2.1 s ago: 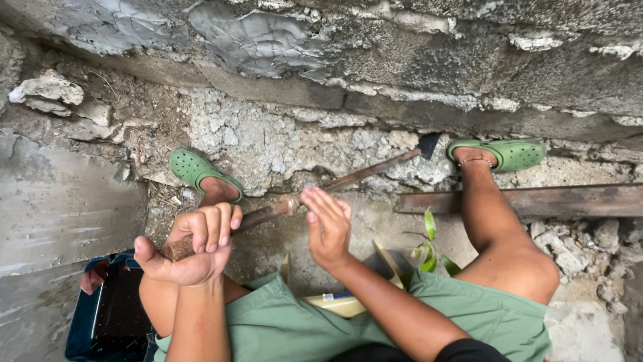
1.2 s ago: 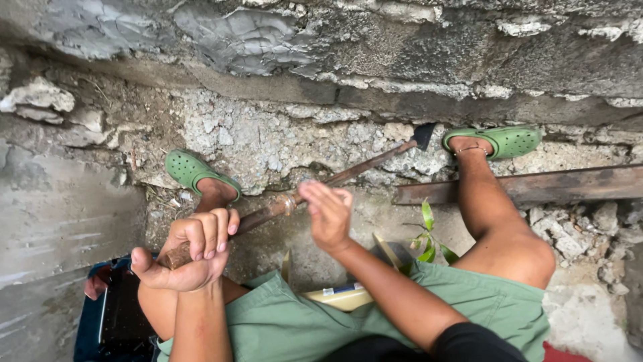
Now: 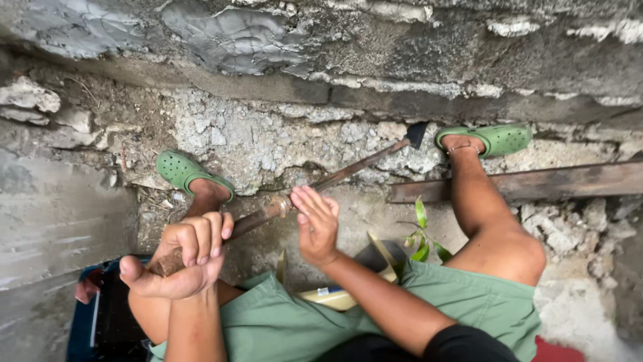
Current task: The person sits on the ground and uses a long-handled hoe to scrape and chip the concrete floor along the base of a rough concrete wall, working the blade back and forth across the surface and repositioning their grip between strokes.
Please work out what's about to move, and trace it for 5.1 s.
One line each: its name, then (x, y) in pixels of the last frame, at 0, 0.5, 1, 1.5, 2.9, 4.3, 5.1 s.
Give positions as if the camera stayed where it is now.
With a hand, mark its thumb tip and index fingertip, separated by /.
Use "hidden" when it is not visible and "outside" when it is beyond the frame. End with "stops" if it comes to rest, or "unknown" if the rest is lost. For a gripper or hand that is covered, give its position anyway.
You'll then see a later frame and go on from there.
small dark sanding piece: hidden (311, 186) (323, 180) hidden hidden hidden hidden
left hand: (117, 264)/(188, 265) (110, 265)/(184, 265) (113, 267)/(187, 265) (115, 254)/(185, 256) (115, 226)/(176, 240) (130, 222)/(177, 243) (118, 242)/(179, 250)
right hand: (306, 210)/(298, 194) (317, 197)/(307, 182) (326, 187)/(321, 172) (331, 183)/(325, 168) (297, 201)/(290, 184) (290, 201)/(280, 182) (308, 196)/(297, 184)

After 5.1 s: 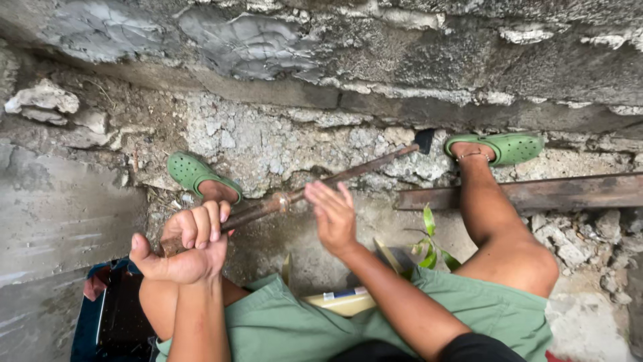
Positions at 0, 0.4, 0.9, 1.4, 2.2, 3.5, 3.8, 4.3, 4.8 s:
small dark sanding piece: hidden (321, 179) (323, 175) (308, 193) hidden (313, 193) (314, 194) hidden hidden
left hand: (129, 240)/(188, 250) (127, 241)/(186, 250) (123, 242)/(187, 251) (119, 248)/(188, 258) (108, 246)/(188, 257) stops
right hand: (316, 200)/(305, 188) (320, 189)/(315, 178) (331, 182)/(329, 177) (313, 205)/(308, 191) (312, 207)/(307, 193) (320, 205)/(313, 190) (324, 203)/(319, 187) (325, 200)/(318, 187) (337, 189)/(332, 176)

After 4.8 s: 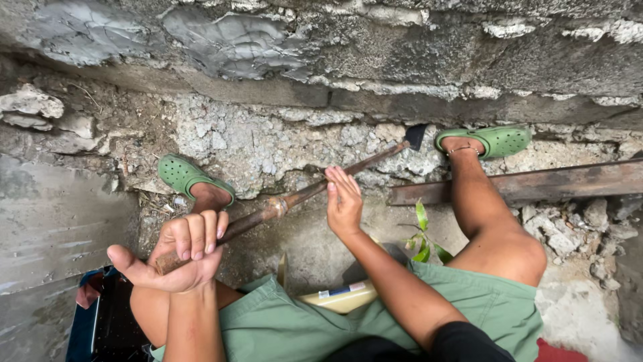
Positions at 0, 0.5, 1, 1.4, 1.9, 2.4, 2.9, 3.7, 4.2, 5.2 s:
right hand: (329, 187)/(324, 174) (323, 189)/(319, 174) (310, 196)/(309, 181) (293, 205)/(284, 188) (294, 205)/(283, 188) (296, 203)/(284, 187) (298, 204)/(286, 188) (298, 207)/(286, 188) (305, 196)/(292, 181) (302, 203)/(290, 186)

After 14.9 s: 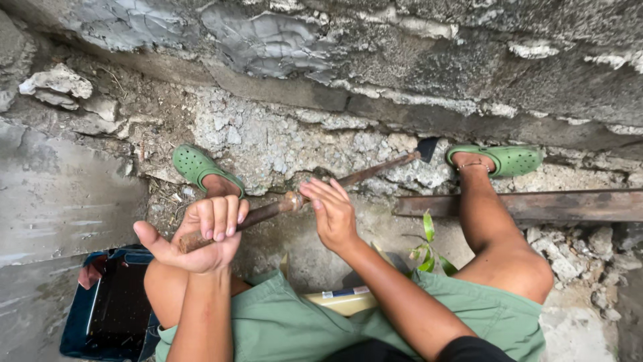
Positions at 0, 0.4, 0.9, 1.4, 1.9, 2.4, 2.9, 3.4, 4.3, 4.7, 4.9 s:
left hand: (131, 231)/(205, 239) (129, 230)/(204, 240) (129, 223)/(201, 241) (126, 223)/(200, 239) (133, 229)/(205, 246) (124, 222)/(199, 240) (124, 229)/(203, 242) (120, 224)/(200, 240) (121, 218)/(195, 234) stops
right hand: (316, 197)/(303, 189) (315, 199)/(302, 189) (312, 210)/(302, 193) (310, 193)/(297, 184) (307, 193)/(294, 191) (325, 186)/(314, 179) (312, 197)/(299, 186) (325, 194)/(312, 180) (330, 194)/(327, 176) (328, 195)/(324, 183) (321, 197)/(318, 185)

